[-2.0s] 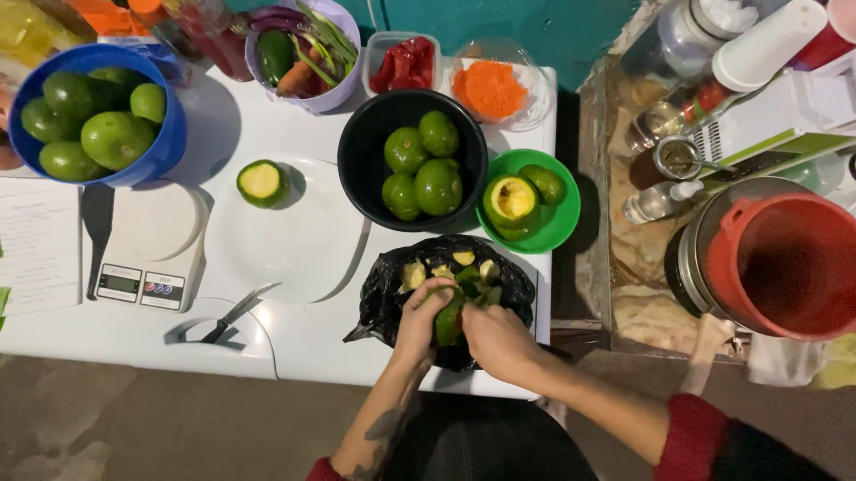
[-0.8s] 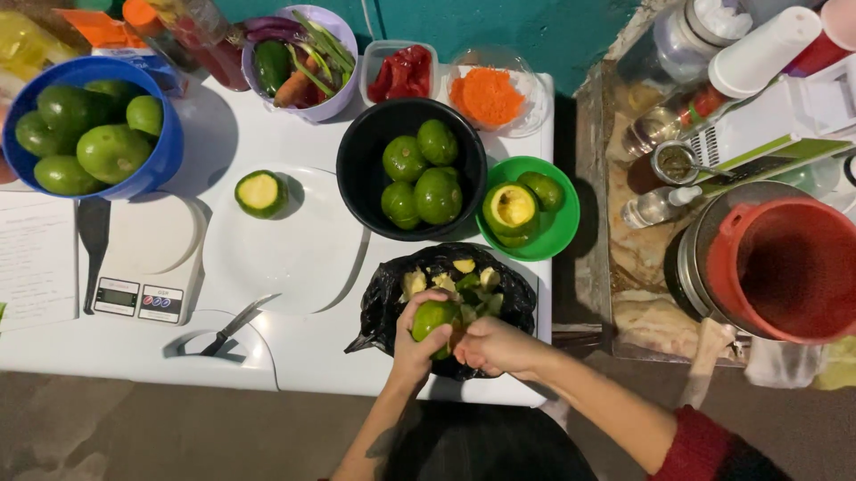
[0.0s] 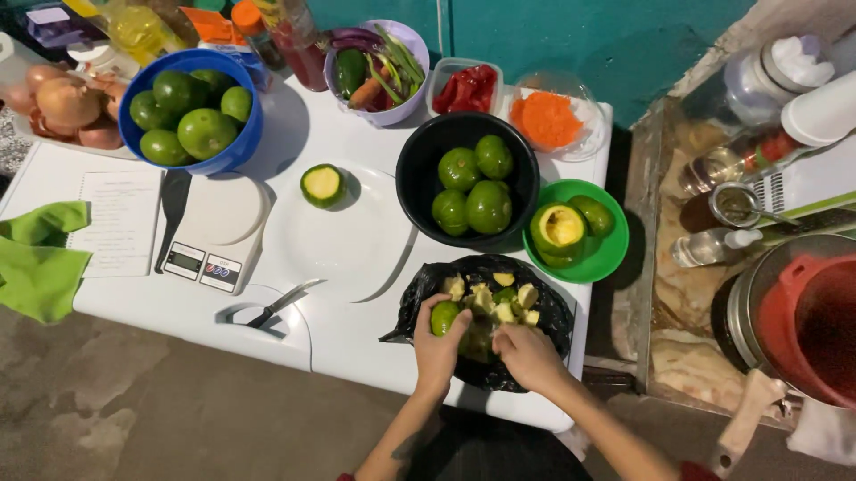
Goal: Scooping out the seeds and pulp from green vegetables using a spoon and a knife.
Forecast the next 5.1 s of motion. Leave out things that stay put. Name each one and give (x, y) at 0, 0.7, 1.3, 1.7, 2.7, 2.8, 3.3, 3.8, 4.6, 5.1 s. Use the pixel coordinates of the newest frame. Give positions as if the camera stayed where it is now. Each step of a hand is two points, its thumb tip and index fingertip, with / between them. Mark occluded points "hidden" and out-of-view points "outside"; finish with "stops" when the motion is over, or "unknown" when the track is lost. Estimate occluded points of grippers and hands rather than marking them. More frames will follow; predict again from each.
round green zucchini: (448, 319) (464, 327) (465, 322) (470, 322) (472, 329) (472, 326) (482, 335) (483, 327) (483, 337) (478, 336)
metal spoon: (519, 341) (533, 336) (538, 337) (534, 334) (544, 321) (543, 323) (553, 347) (556, 355) (545, 374) (538, 385)
left hand: (468, 313)/(451, 299) (457, 296)/(468, 292) (471, 298)/(473, 291) (476, 297)/(477, 287) (472, 292)/(487, 297) (473, 292)/(490, 296) (481, 309)/(492, 298) (493, 322)/(497, 303) (498, 356)/(504, 322) (488, 354)/(493, 321)
right hand: (500, 335)/(500, 343) (500, 347)/(490, 335) (505, 344)/(500, 330) (496, 324)/(501, 330) (508, 338)/(494, 322) (511, 345)/(496, 330) (504, 334)/(511, 341) (506, 333)/(506, 340) (499, 354)/(509, 372) (494, 359)/(502, 371)

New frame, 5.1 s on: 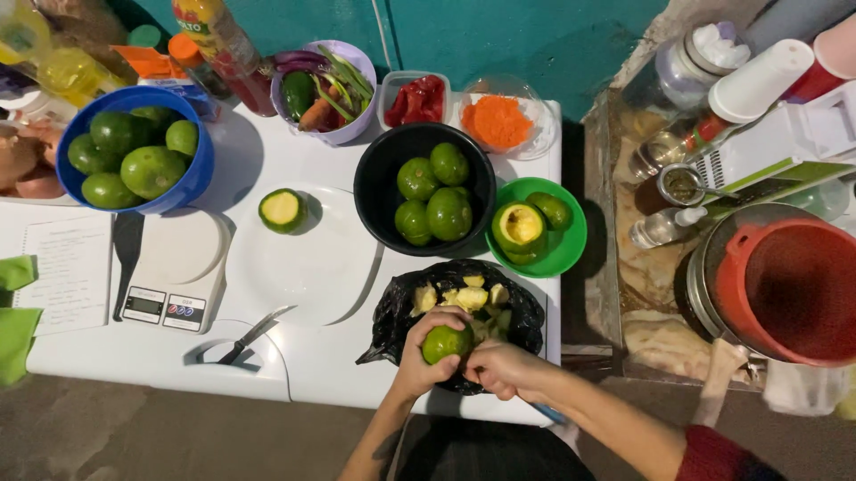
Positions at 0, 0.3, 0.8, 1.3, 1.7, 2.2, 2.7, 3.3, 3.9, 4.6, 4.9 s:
round green zucchini: (448, 345) (449, 339) (448, 340) (449, 333) (451, 332) (445, 334) (445, 328) (456, 326) (452, 320) (449, 323) (439, 321)
metal spoon: (515, 385) (510, 381) (512, 346) (510, 370) (508, 388) (517, 338) (507, 387) (525, 337) (523, 331) (501, 382) (500, 373)
left hand: (459, 361)/(461, 328) (453, 357)/(446, 301) (443, 320)/(454, 303) (449, 328)/(455, 306) (451, 349)/(451, 291) (437, 318)/(456, 305) (448, 329)/(447, 293) (444, 303)/(456, 298) (446, 292)/(453, 286) (450, 327)/(455, 302) (447, 314)/(446, 294)
right hand: (470, 365)/(478, 376) (471, 354)/(482, 366) (477, 349)/(477, 337) (465, 356)/(469, 371) (467, 359)/(477, 371) (481, 345)/(480, 334) (462, 354)/(475, 366) (472, 337)/(483, 342) (470, 330)/(480, 329) (465, 343)/(479, 355) (466, 333)/(477, 347)

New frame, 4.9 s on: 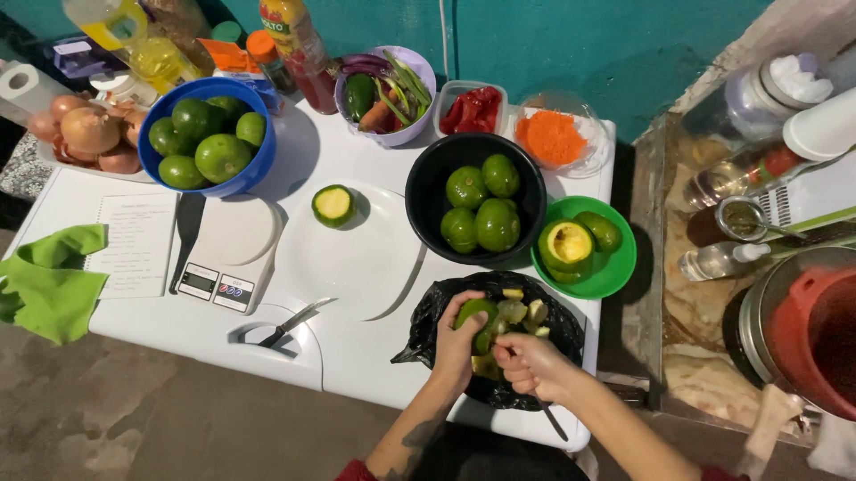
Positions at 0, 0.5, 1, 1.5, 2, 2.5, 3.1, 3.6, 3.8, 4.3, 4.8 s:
round green zucchini: (476, 325) (487, 331) (486, 321) (481, 310) (479, 306) (462, 314) (454, 310) (483, 323) (483, 317) (430, 305) (426, 306)
metal spoon: (532, 385) (546, 326) (548, 325) (554, 331) (557, 328) (560, 338) (567, 306) (551, 314) (555, 326) (573, 323) (580, 309)
left hand: (485, 319)/(485, 299) (481, 304)/(487, 302) (482, 301)/(482, 293) (498, 315)/(482, 290) (496, 312)/(479, 285) (470, 306)/(462, 287) (432, 287)/(453, 280) (467, 290)/(479, 288) (472, 296)/(480, 282) (403, 283)/(434, 265) (395, 290)/(433, 276)
right hand: (501, 340)/(511, 355) (514, 336)/(512, 321) (514, 338)/(513, 326) (514, 338)/(517, 330) (518, 335)/(515, 325) (522, 325)/(534, 331) (514, 319)/(526, 312) (507, 326)/(504, 320) (500, 332)/(510, 336) (520, 314)/(532, 322) (522, 316)/(539, 311)

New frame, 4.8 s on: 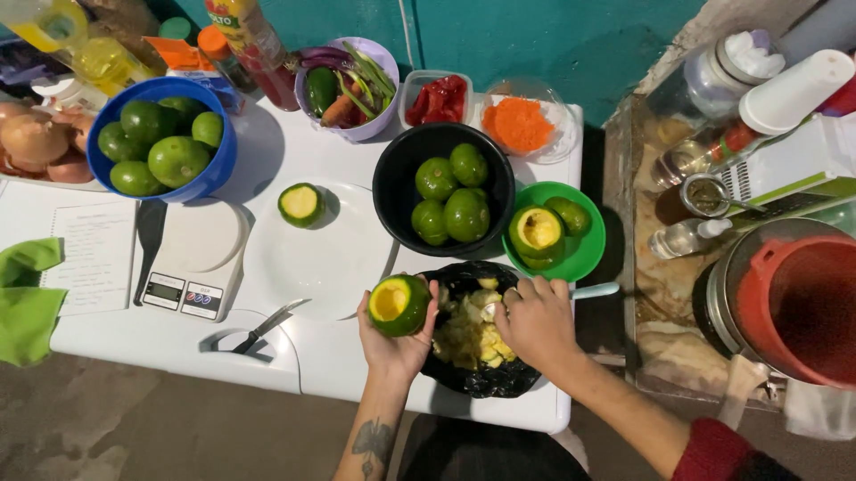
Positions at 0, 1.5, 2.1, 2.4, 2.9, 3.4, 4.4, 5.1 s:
round green zucchini: (399, 305) (578, 253) stops
round green zucchini: (302, 206) (302, 206) (319, 219) (362, 283) (465, 325) (472, 334) (478, 344) (474, 337)
metal spoon: (551, 299) (608, 259) (568, 304) (515, 378) (555, 363) (545, 336) (555, 335) (555, 333)
left hand: (366, 291)/(404, 274) (331, 241)/(304, 225) (331, 227)/(297, 214) (362, 284)/(367, 264) (433, 313)/(452, 291) (449, 307)/(486, 310) (470, 318)/(484, 312) (461, 304)/(488, 313)
right hand: (495, 309)/(511, 303) (562, 267)/(599, 237) (554, 285)/(554, 279) (485, 363)/(487, 347) (524, 351)/(532, 352) (510, 334)/(499, 309) (502, 336)/(506, 327) (509, 351)/(503, 326)

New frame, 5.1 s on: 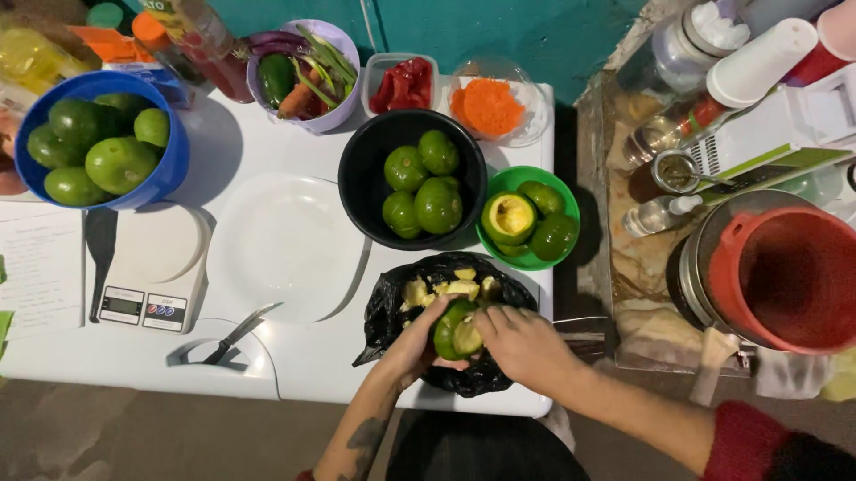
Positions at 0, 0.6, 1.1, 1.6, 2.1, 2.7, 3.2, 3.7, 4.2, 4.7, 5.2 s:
round green zucchini: (459, 330) (451, 319) (453, 334) (425, 331) (419, 333) (433, 329) (435, 333) (433, 342) (431, 345) (443, 347) (440, 331)
metal spoon: (540, 321) (532, 341) (534, 336) (505, 374) (488, 313) (506, 293) (513, 300) (507, 320) (507, 316) (519, 337) (519, 319)
left hand: (444, 297)/(472, 303) (448, 317)/(446, 288) (448, 303)/(457, 294) (420, 317)/(416, 301) (393, 306)/(415, 295) (406, 305)/(436, 297) (404, 300)/(449, 310) (413, 310)/(438, 308) (410, 307)/(454, 323) (439, 327)/(450, 312) (425, 294)/(453, 299)
right hand: (494, 341)/(487, 316) (477, 324)/(481, 343) (485, 337)/(479, 325) (473, 332)/(470, 348) (453, 337)/(440, 306) (472, 321)/(461, 303) (473, 320)/(465, 304) (462, 330)/(462, 321) (466, 335)/(459, 320) (471, 344)/(474, 339) (473, 331)/(466, 312)

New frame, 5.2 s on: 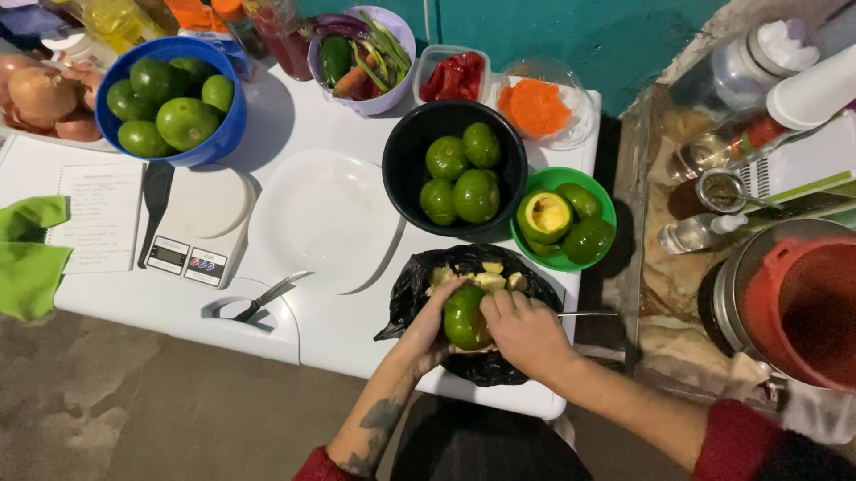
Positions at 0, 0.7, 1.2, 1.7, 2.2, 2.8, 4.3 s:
round green zucchini: (468, 317) (469, 305) (471, 310) (469, 313) (458, 314) (446, 309) (466, 318)
metal spoon: (548, 314) (550, 314) (552, 314) (531, 344) (512, 370) (515, 305) hidden
left hand: (457, 279)/(483, 287) (465, 304)/(467, 267) (463, 280)/(479, 276) (470, 301)/(476, 284) (457, 311)/(458, 286) (432, 289)/(441, 274) (469, 324)/(475, 291)
right hand: (501, 321)/(495, 301) (490, 324)/(494, 337) (506, 311)/(506, 296) (492, 324)/(496, 330) (477, 328)/(486, 338) (477, 308)/(476, 300) (473, 339)/(482, 350)

